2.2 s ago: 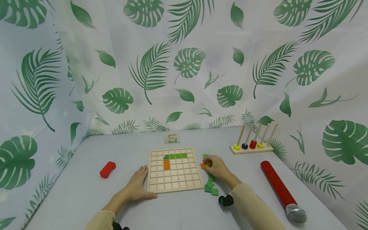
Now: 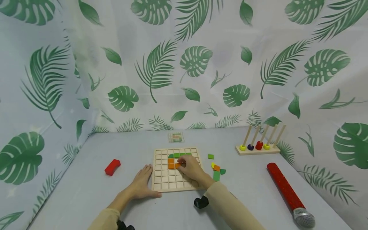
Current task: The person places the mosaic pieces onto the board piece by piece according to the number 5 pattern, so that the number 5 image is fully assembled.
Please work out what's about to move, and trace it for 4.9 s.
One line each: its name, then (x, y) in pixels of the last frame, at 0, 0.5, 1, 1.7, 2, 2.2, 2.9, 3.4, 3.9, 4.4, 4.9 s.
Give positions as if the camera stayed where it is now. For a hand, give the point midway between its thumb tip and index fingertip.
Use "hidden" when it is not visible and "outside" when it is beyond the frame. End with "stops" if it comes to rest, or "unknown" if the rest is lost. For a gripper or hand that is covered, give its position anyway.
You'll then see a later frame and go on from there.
orange square tile: (217, 168) (217, 168) (217, 168) (217, 168) (217, 168) (217, 168) (221, 165) (217, 161) (200, 160) (190, 162) (184, 165)
right hand: (184, 164) (185, 163) (199, 160) (224, 160) (225, 163) (224, 165) (225, 163) (222, 160) (205, 159) (195, 161) (189, 163)

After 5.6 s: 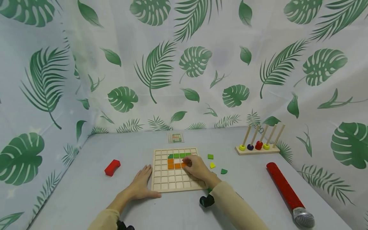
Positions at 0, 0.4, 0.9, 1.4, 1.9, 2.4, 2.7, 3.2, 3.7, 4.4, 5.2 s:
yellow quarter-circle tile: (213, 165) (213, 165) (213, 165) (213, 165) (212, 165) (211, 165) (211, 164) (211, 164) (210, 162) (192, 164) (189, 164)
right hand: (189, 164) (193, 161) (211, 159) (218, 162) (217, 163) (217, 163) (216, 163) (217, 163) (215, 161) (197, 162) (193, 163)

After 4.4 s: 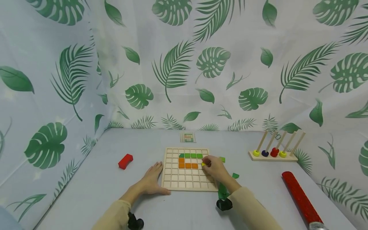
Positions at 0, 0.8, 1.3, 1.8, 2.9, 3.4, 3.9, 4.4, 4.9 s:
green square tile: (224, 178) (224, 178) (224, 178) (224, 178) (224, 178) (224, 178) (225, 180) (227, 176) (216, 169)
right hand: (208, 164) (205, 165) (205, 165) (207, 164) (228, 172) (231, 177) (230, 177) (234, 174) (224, 168)

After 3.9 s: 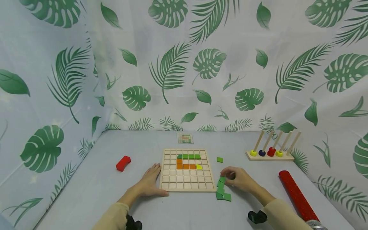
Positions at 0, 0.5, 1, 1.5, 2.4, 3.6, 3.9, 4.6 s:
green square tile: (223, 180) (225, 176) (214, 170) (201, 172) stops
right hand: (228, 178) (232, 174) (221, 168) (208, 170) (207, 171) (225, 179) (225, 183) (229, 180)

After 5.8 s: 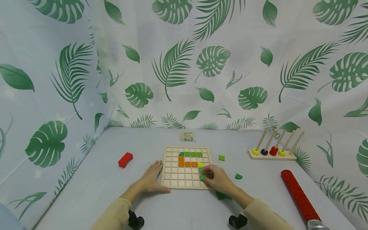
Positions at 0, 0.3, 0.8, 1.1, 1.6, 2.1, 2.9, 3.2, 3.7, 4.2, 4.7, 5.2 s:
green quarter-circle tile: (239, 176) (239, 176) (239, 176) (239, 176) (239, 176) (239, 176) (238, 175) (238, 175) (217, 178) (205, 182) stops
right hand: (209, 175) (208, 175) (209, 175) (209, 174) (228, 169) (245, 174) (241, 173) (240, 173) (221, 177) (208, 182) stops

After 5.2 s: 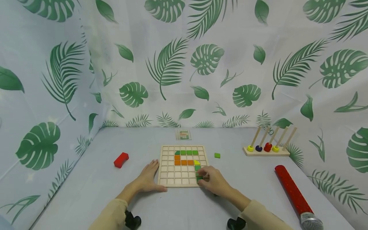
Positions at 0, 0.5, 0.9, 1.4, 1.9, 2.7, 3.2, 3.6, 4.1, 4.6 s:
green square tile: (225, 192) (225, 192) (225, 192) (224, 191) (225, 190) (220, 175) (209, 171) (199, 174) (193, 180) (193, 180)
right hand: (204, 177) (218, 169) (224, 176) (229, 187) (231, 188) (226, 173) (215, 170) (206, 172) (198, 178) (199, 179)

